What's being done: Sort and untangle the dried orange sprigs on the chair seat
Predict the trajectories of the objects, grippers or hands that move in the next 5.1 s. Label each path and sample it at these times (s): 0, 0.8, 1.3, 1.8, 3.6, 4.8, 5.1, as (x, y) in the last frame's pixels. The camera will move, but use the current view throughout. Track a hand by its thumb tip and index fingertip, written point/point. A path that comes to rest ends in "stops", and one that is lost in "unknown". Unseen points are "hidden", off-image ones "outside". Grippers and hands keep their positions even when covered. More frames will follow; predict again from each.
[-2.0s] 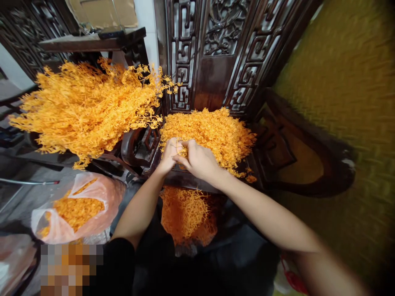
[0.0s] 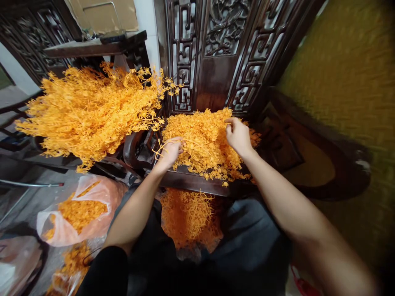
orange branching sprig: (186, 153) (200, 164) (186, 164) (198, 161) (202, 159) (192, 162) (186, 161)
left hand: (183, 146)/(183, 146) (203, 153)/(192, 163) (189, 147)/(179, 157) (196, 153)/(187, 163) (202, 146)/(201, 155) (197, 145)/(190, 154) (192, 142)/(184, 150)
right hand: (226, 125)/(224, 121) (195, 135)/(206, 146) (220, 123)/(220, 123) (198, 143)/(207, 152) unknown

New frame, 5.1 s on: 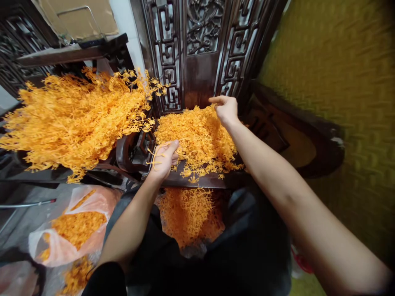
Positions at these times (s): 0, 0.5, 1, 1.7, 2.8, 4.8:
orange branching sprig: (180, 158) (184, 151) (172, 166) (172, 162) (191, 149) (176, 144)
left hand: (183, 138)/(177, 148) (179, 145)/(179, 155) (175, 142)/(175, 154) (171, 135)/(163, 147) (188, 137)/(185, 141) (182, 126)/(177, 135)
right hand: (215, 106)/(208, 99) (197, 126)/(194, 131) unknown

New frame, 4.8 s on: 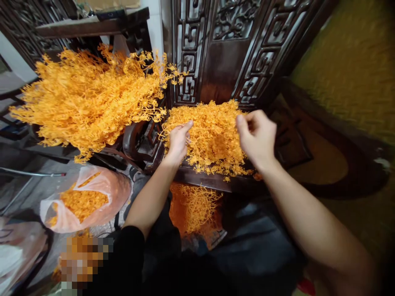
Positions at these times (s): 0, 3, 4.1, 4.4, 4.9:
orange branching sprig: (184, 138) (196, 208) hidden hidden hidden
orange sprig with florets: hidden hidden hidden (104, 82) (124, 79)
left hand: (193, 119)/(187, 128) (188, 208)/(192, 211) (119, 126)/(124, 125) (119, 128)/(121, 110) (110, 116)/(95, 96)
right hand: (233, 119)/(232, 125) (229, 126)/(238, 102) (101, 43)/(83, 22) (105, 82)/(110, 84) (139, 61)/(149, 68)

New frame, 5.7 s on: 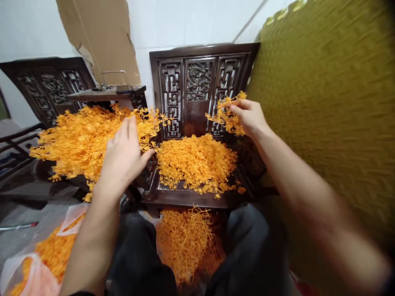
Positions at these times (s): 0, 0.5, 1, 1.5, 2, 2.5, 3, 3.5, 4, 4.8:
orange sprig with florets: (228, 115) (208, 150) (199, 158) (187, 168) (193, 175) (197, 170) (203, 170) (193, 173) (195, 185) (193, 184)
left hand: (153, 150)/(134, 116) (195, 149)/(197, 143) (194, 157)/(196, 156) (182, 167)/(183, 169) (184, 170)/(189, 167) (191, 181)/(191, 162) (191, 167)/(190, 160) (194, 164)/(192, 158) (196, 157)/(193, 159) (190, 152)/(185, 155)
right hand: (225, 106)/(223, 106) (222, 144)/(219, 148) (205, 158)/(201, 148) (187, 157)/(188, 161) (191, 159)/(194, 155) (194, 156)/(197, 157) (200, 149)/(201, 151) (187, 153)/(191, 156) (182, 173)/(184, 169) (184, 167)/(193, 178)

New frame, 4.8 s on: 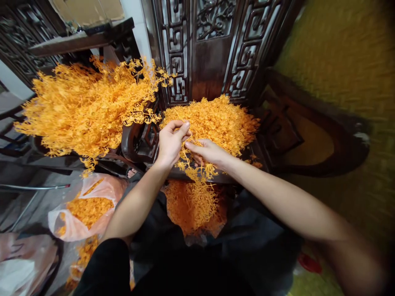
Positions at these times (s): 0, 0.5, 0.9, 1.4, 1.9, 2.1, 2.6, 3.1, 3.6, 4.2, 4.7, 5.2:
orange sprig with florets: (195, 163) (192, 166) (197, 163) (202, 157) (207, 158) (205, 148) (222, 155) (223, 171) (220, 166) (212, 160) (214, 163) (204, 145)
left hand: (192, 121)/(186, 126) (193, 122)/(190, 125) (189, 118)/(184, 122) (195, 130)/(189, 129) (199, 142)/(202, 128) (199, 144)/(199, 136) (192, 132)/(200, 115) (202, 161)/(213, 149) (197, 166)/(189, 174) (199, 156)/(205, 138) (200, 158)/(197, 161) (199, 137)/(199, 144)
right hand: (184, 143)/(195, 155) (183, 142)/(190, 153) (187, 144)/(189, 155) (194, 141)/(203, 146) (196, 144)/(201, 148) (210, 140)/(208, 140) (208, 141)/(216, 144) (204, 165)/(202, 164) (209, 166)/(201, 161) (200, 147)/(204, 150) (205, 161)/(203, 153) (212, 133)/(221, 105)

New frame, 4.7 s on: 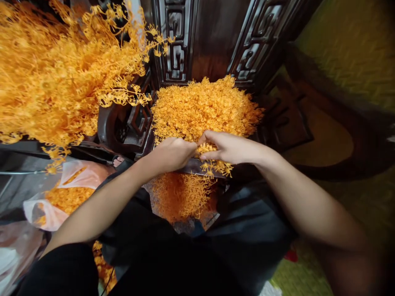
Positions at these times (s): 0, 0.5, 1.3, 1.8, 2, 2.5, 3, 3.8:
orange sprig with florets: (211, 160) (202, 137) (200, 133) (199, 133) (192, 140) (198, 129) (182, 138) (188, 137)
left hand: (194, 153)/(191, 156) (195, 127)/(194, 137) (191, 131)/(188, 140) (191, 141)/(187, 152) (182, 141)/(178, 152) (189, 132)/(185, 141) (173, 137)/(165, 146) (180, 125)/(179, 135)
right hand: (200, 157)/(199, 146) (214, 124)/(230, 85) (222, 93)/(211, 97) (212, 92)/(212, 101) (244, 69)/(241, 84) (205, 91)/(205, 102) (215, 96)/(215, 94) (245, 70)/(238, 77)

